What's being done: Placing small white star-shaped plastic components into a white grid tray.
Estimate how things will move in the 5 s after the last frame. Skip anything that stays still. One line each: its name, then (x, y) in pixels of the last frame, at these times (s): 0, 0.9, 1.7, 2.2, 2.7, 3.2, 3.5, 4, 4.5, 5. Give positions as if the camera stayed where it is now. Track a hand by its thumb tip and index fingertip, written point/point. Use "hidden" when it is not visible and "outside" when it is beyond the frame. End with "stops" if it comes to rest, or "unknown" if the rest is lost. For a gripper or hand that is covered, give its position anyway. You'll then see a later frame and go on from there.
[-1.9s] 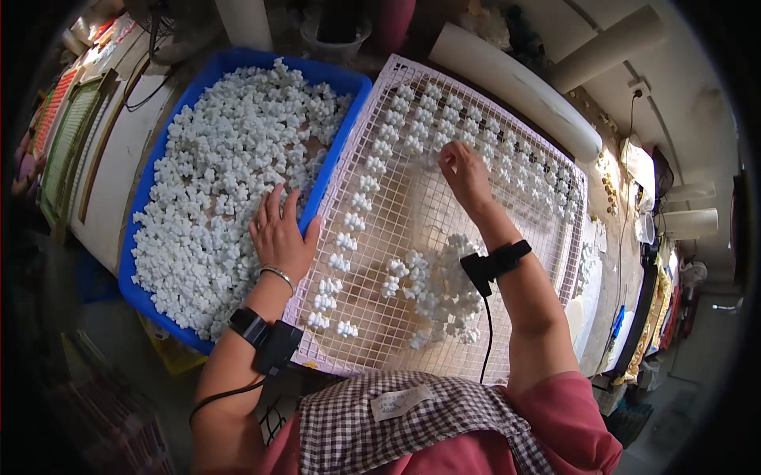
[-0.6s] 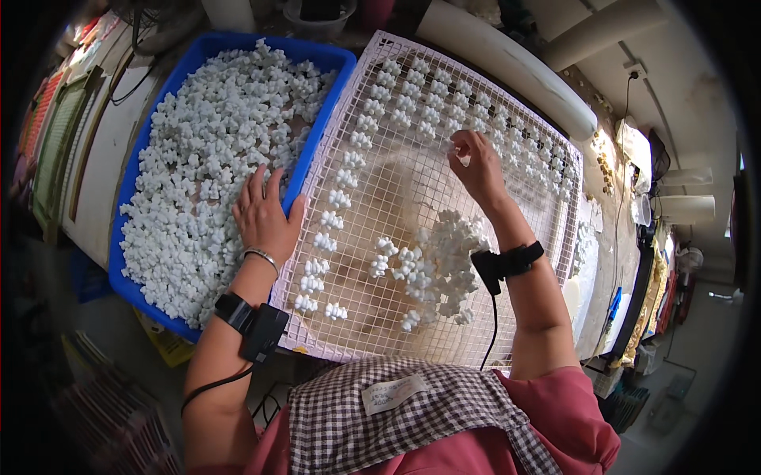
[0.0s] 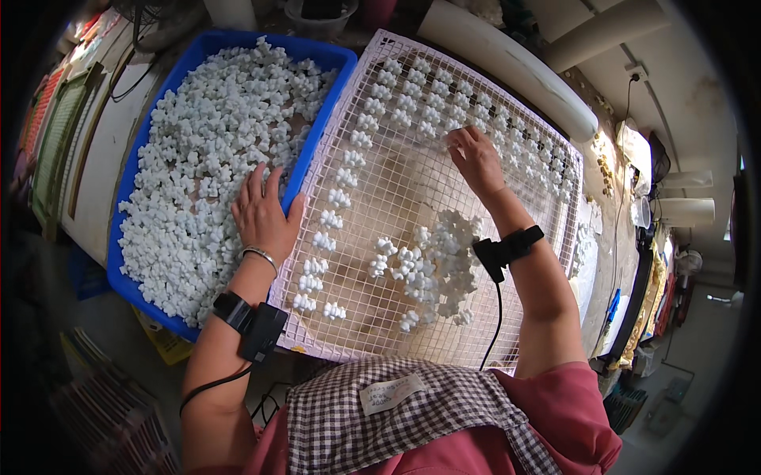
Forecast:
white star-shaped plastic piece: hidden hidden (470, 182) (475, 153) stops
white star-shaped plastic piece: hidden hidden hidden hidden hidden (488, 187) (489, 179) (492, 163) stops
right hand: (453, 149)/(451, 139) (450, 210)/(449, 195) (456, 189)/(470, 173) (475, 158)/(478, 148) (475, 172)/(483, 164) (480, 192)/(486, 181) (486, 186)/(489, 172) (490, 172)/(489, 155) (476, 147)/(475, 136) (466, 236)/(464, 222)

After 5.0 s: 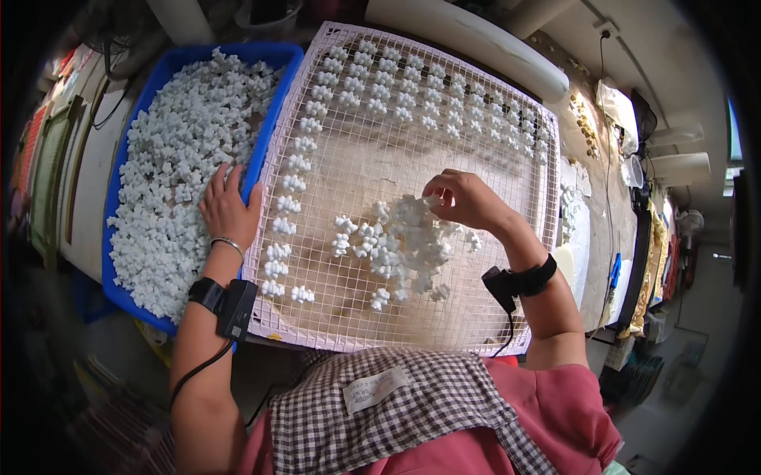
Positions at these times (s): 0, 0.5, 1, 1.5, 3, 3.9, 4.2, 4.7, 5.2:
white star-shaped plastic piece: (433, 201) (463, 167) (471, 142) stops
white star-shaped plastic piece: hidden (428, 188) (428, 188) (431, 181) (489, 149) stops
white star-shaped plastic piece: hidden hidden hidden hidden (477, 183) (507, 156) stops
right hand: (434, 207)/(430, 194) (461, 176)/(457, 157) (473, 146)/(473, 137) (442, 183)/(441, 175) (483, 187)/(485, 183) (508, 162)/(511, 156) (509, 165)/(513, 160) (469, 147)/(475, 137) (460, 179)/(457, 162)

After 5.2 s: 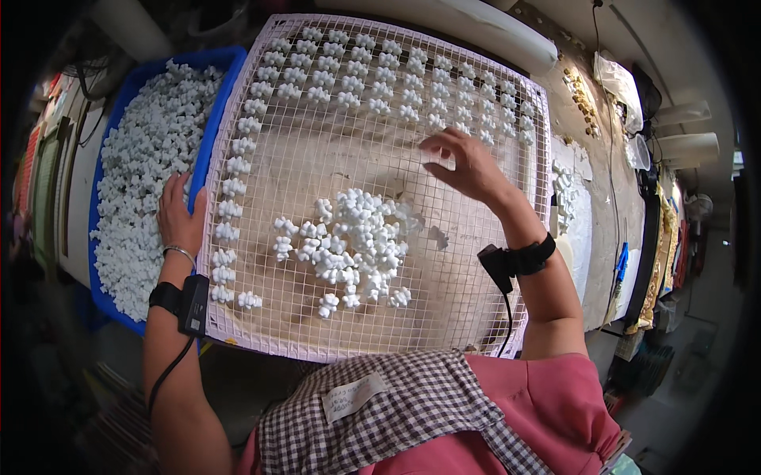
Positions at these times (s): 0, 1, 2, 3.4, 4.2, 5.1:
white star-shaped plastic piece: hidden hidden (448, 202) (526, 152) stops
right hand: (427, 166)/(423, 147) (508, 151)/(515, 145) (448, 209)/(446, 193) (531, 157)/(532, 152) (531, 157)/(534, 155) (464, 176)/(464, 159)

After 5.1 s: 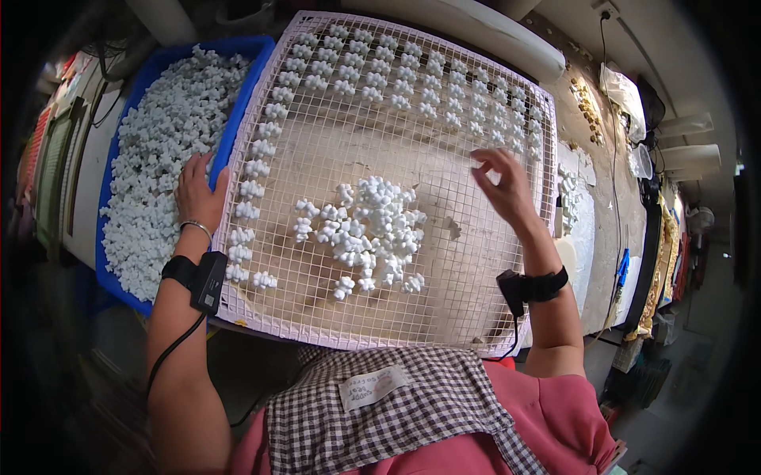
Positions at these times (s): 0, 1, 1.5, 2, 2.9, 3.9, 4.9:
white star-shaped plastic piece: hidden (442, 182) (446, 184) (316, 100) stops
white star-shaped plastic piece: hidden hidden hidden hidden hidden (372, 137) (346, 105)
left hand: (221, 172)/(204, 155) (171, 119)/(153, 103) (193, 74)/(180, 66) (183, 95)/(174, 80) (171, 165)/(162, 143) (170, 170)/(163, 162) (171, 171)/(163, 164)
right hand: (475, 171)/(475, 156) (450, 192)/(450, 180) (455, 196)/(453, 178) (330, 113)/(329, 102) (350, 210)/(355, 198) (377, 147)/(377, 133) (370, 158)/(375, 143)

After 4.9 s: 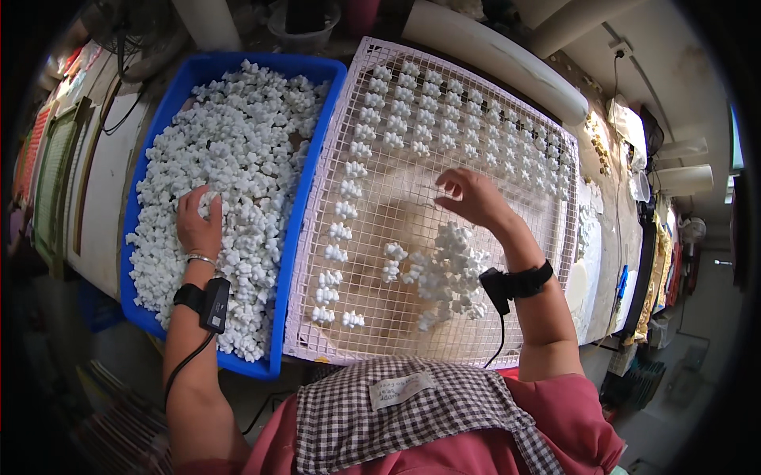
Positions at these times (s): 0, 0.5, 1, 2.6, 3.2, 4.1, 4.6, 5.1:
white star-shaped plastic piece: hidden hidden (453, 183) (449, 191) (446, 161) (427, 156) stops
right hand: (438, 200)/(441, 185) (448, 205)/(452, 197) (451, 194)/(452, 179) (444, 200)/(450, 179) (447, 167)/(450, 163) (421, 162)/(423, 149) stops

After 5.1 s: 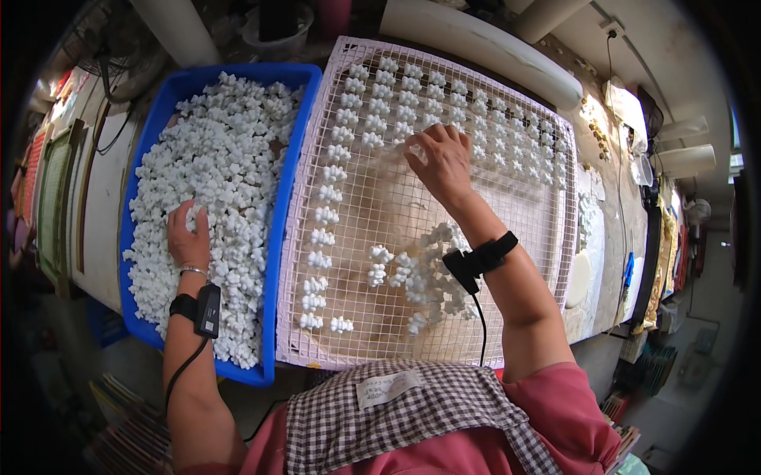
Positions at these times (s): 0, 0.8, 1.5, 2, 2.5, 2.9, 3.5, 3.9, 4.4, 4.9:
white star-shaped plastic piece: hidden (450, 221) (474, 199) (481, 181) (458, 164) (450, 161) stops
white star-shaped plastic piece: hidden hidden hidden hidden hidden hidden (469, 200) (463, 189) (477, 169) (475, 168)
right hand: (410, 156)/(412, 145) (450, 217)/(451, 210) (474, 195)/(484, 189) (481, 181)/(487, 178) (459, 170)/(462, 161) (456, 179)/(461, 168) (467, 202)/(469, 193) (456, 199)/(463, 180) (481, 176)/(474, 160) (443, 232)/(436, 213)

